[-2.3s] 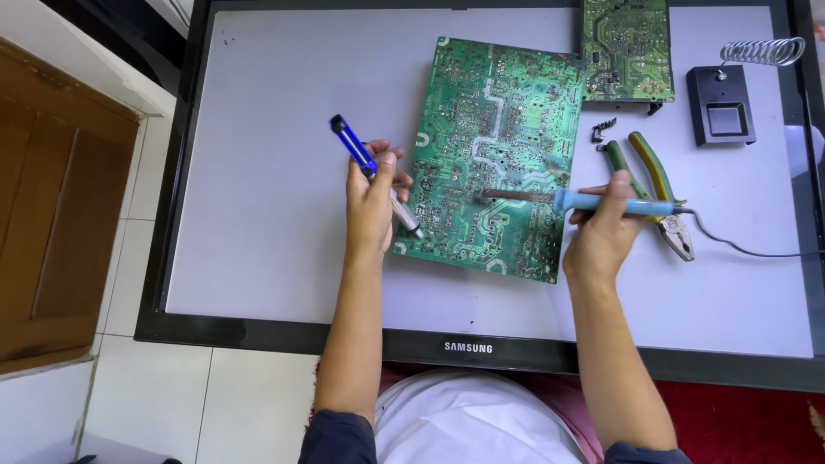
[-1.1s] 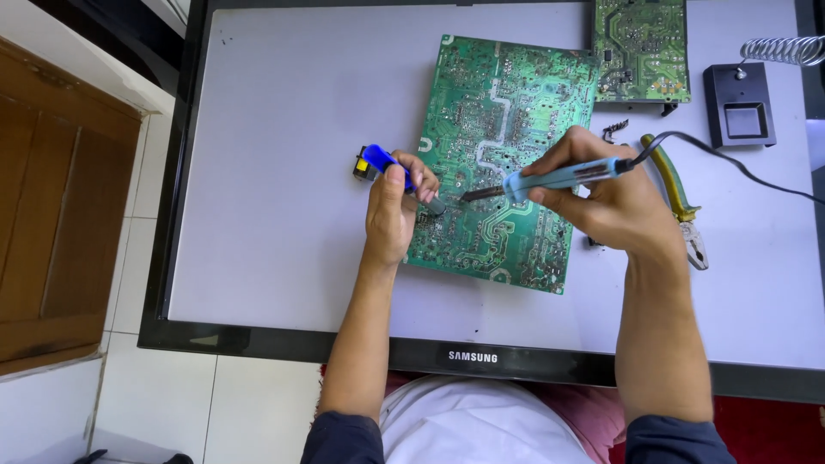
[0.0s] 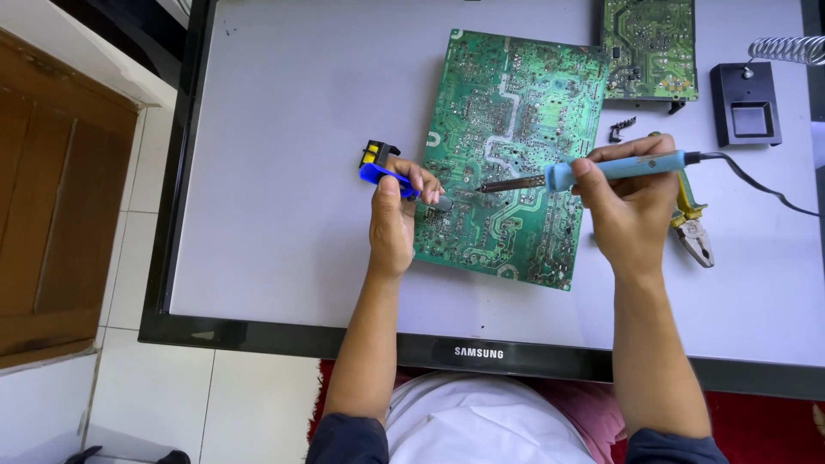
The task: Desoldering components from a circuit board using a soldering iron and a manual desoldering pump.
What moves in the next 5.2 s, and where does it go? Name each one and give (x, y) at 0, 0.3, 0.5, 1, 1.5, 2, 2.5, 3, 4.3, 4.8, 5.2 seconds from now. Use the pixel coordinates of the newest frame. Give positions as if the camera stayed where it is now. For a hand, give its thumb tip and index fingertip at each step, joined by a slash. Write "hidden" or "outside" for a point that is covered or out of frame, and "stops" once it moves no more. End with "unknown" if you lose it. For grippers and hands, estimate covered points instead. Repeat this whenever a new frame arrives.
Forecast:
light blue soldering iron: (583, 173) (565, 175) (560, 177) (565, 185) (559, 187) (565, 181) (523, 164) (496, 154) (534, 119) (471, 93) (457, 94)
left hand: (389, 178)/(420, 190) (409, 179)/(429, 187) (416, 182)/(434, 188) (396, 177)/(421, 184) (396, 177)/(421, 184) (397, 177)/(422, 183) (389, 173)/(417, 180) (384, 174)/(413, 181) (396, 174)/(419, 182) stops
right hand: (577, 160)/(614, 157) (558, 160)/(592, 157) (545, 168)/(578, 158) (555, 171)/(588, 170) (549, 174)/(582, 171) (552, 165)/(589, 168) (501, 153)/(538, 158) (471, 158)/(498, 147) (518, 96)/(543, 95) (458, 82)/(481, 72) (437, 94)/(457, 69)

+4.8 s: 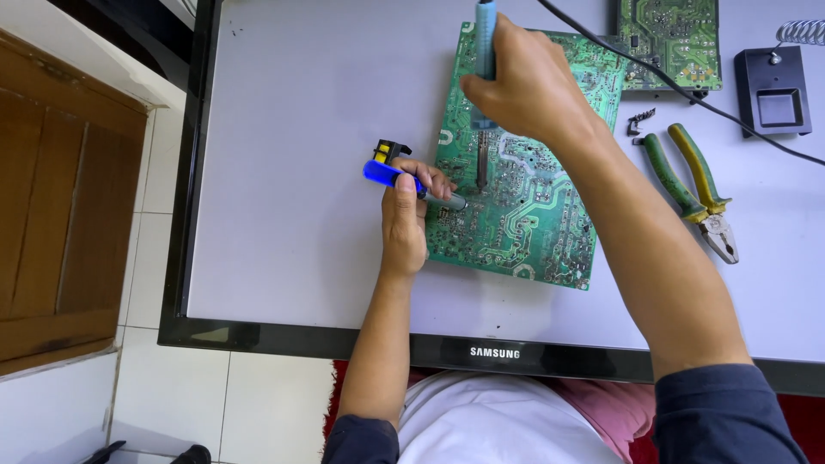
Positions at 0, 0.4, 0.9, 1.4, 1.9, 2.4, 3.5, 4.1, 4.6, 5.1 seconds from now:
light blue soldering iron: (485, 90) (471, 92) (531, 94) (584, 143) (622, 172) (644, 167) (623, 166) (636, 163) (622, 169) (588, 137)
blue and grey desoldering pump: (416, 186) (419, 188) (421, 190) (413, 183) (447, 169) (483, 147) (461, 177) (439, 184) stops
left hand: (405, 177)/(428, 186) (409, 180)/(431, 189) (419, 186)/(440, 193) (399, 174)/(422, 183) (440, 158)/(459, 167) (507, 147)/(502, 148) (470, 173)/(481, 178) (430, 175)/(447, 180) stops
right hand: (472, 80)/(495, 69) (450, 93)/(470, 66) (510, 72)/(531, 54) (583, 120)/(611, 126) (625, 153)/(651, 159) (654, 144)/(676, 157) (629, 148)/(652, 157) (644, 144)/(665, 154) (617, 160)/(641, 156) (560, 129)/(598, 135)

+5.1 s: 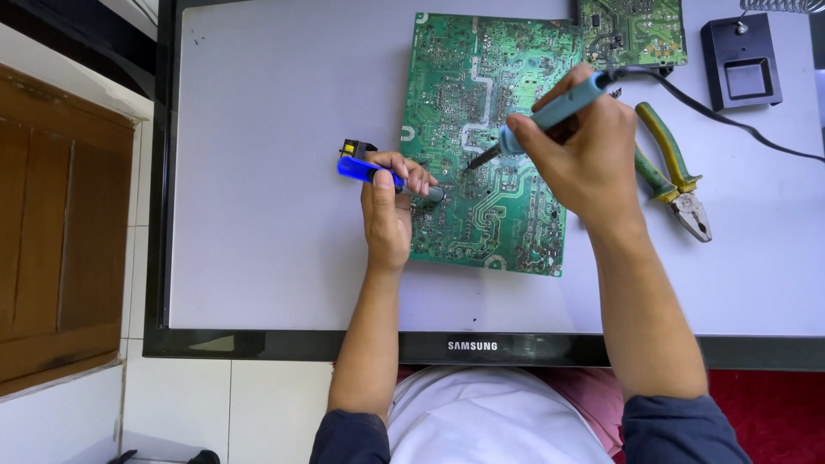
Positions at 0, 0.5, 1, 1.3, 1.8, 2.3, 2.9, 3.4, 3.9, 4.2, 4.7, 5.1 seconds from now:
light blue soldering iron: (536, 124) (488, 111) (565, 114) (586, 137) (603, 143) (582, 136) (571, 133) (600, 128) (602, 132) (604, 151) (597, 147) (598, 145)
blue and grey desoldering pump: (393, 180) (374, 165) (409, 137) (420, 136) (443, 124) (405, 158) (405, 165) (409, 158) (403, 159) stops
left hand: (383, 172)/(405, 177) (354, 157)/(380, 160) (400, 124)/(421, 130) (413, 125)/(434, 132) (469, 128)/(469, 132) (390, 150)/(420, 153) (367, 154)/(419, 177) (403, 149)/(426, 163) (394, 150)/(420, 162) (392, 148)/(418, 162) stops
right hand: (509, 117)/(545, 121) (466, 117)/(501, 112) (551, 101)/(574, 97) (583, 131)/(596, 125) (602, 128)/(617, 128) (585, 117)/(595, 119) (580, 112)/(589, 116) (611, 105)/(622, 109) (606, 117)/(620, 120) (607, 138)/(632, 143) (600, 128)/(618, 141) (603, 125)/(622, 139)

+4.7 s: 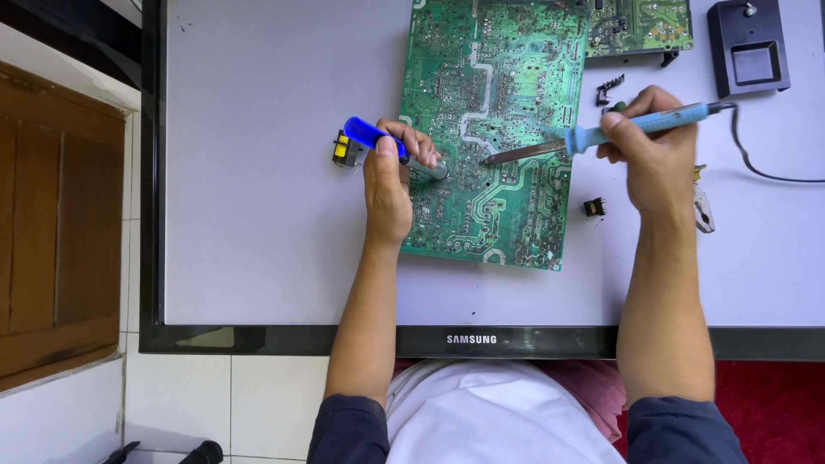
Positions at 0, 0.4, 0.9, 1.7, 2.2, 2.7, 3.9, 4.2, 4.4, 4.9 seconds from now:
light blue soldering iron: (601, 135) (603, 133) (602, 133) (602, 134) (602, 132) (598, 132) (579, 125) (580, 127) (591, 133) (609, 129)
blue and grey desoldering pump: (397, 150) (396, 148) (398, 149) (396, 149) (397, 150) (396, 150) (395, 147) (398, 142) (423, 133) (448, 122)
left hand: (387, 138)/(415, 152) (384, 138)/(415, 151) (388, 138)/(416, 151) (386, 139)/(414, 151) (385, 140)/(415, 152) (384, 138)/(414, 150) (382, 137)/(412, 148) (386, 134)/(417, 142) (413, 123)/(439, 132) (439, 115)/(467, 123)
right hand: (605, 115)/(623, 129) (608, 113)/(627, 126) (611, 116)/(631, 127) (611, 118)/(627, 124) (610, 116)/(625, 125) (608, 116)/(624, 126) (572, 103)/(602, 124) (575, 103)/(603, 127) (592, 108)/(615, 131) (613, 110)/(626, 124)

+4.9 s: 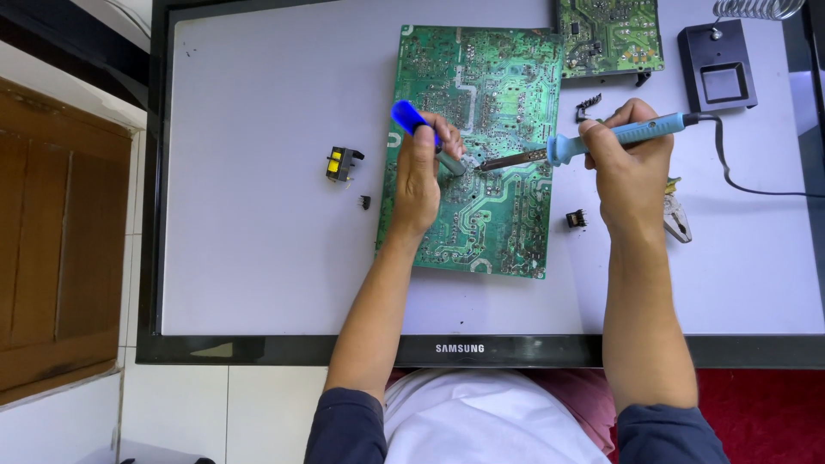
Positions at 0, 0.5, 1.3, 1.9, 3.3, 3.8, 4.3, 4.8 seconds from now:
blue and grey desoldering pump: (431, 139) (407, 140) (399, 168) (397, 172) (436, 137) (415, 138) (401, 180) (407, 165)
left hand: (421, 132)/(449, 139) (424, 128)/(429, 127) (388, 157)/(415, 173) (393, 167)/(421, 179) (443, 131)/(454, 135) (436, 128)/(440, 131) (360, 181)/(414, 197) (402, 158)/(425, 172)

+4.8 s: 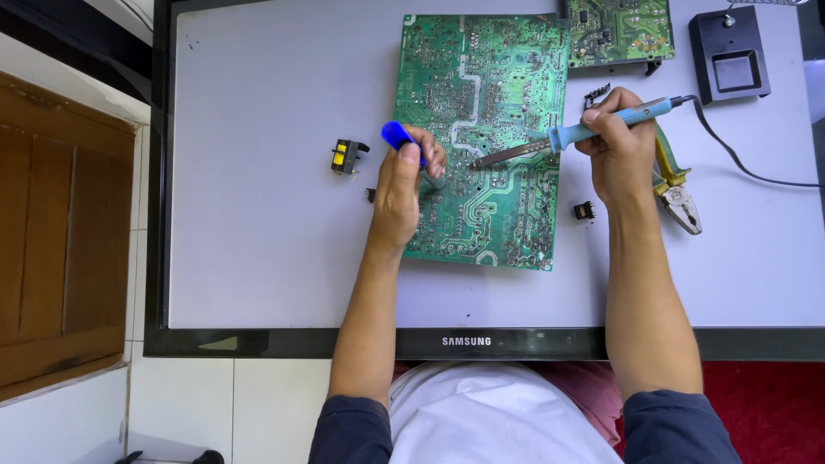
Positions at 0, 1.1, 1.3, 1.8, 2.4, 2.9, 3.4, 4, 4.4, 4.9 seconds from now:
light blue soldering iron: (580, 131) (582, 135) (581, 141) (573, 143) (568, 144) (586, 156) (619, 139) (599, 135) (590, 138) (596, 145)
blue and grey desoldering pump: (412, 153) (423, 156) (420, 152) (404, 143) (427, 123) (439, 123) (460, 120) (414, 166) (417, 150) (410, 157)
left hand: (407, 146)/(431, 160) (429, 152)/(449, 157) (426, 149)/(445, 156) (394, 136)/(422, 140) (421, 114)/(445, 118) (432, 113)/(457, 117) (485, 122)/(485, 121) (383, 156)/(433, 186) (416, 146)/(440, 162) (413, 154)/(432, 170)
right hand: (588, 113)/(598, 120) (589, 122)/(599, 128) (588, 128)/(597, 131) (575, 137)/(585, 137) (571, 131)/(583, 136) (587, 146)/(597, 149) (630, 128)/(649, 138) (617, 113)/(619, 126) (606, 120)/(610, 128) (617, 125)/(621, 136)

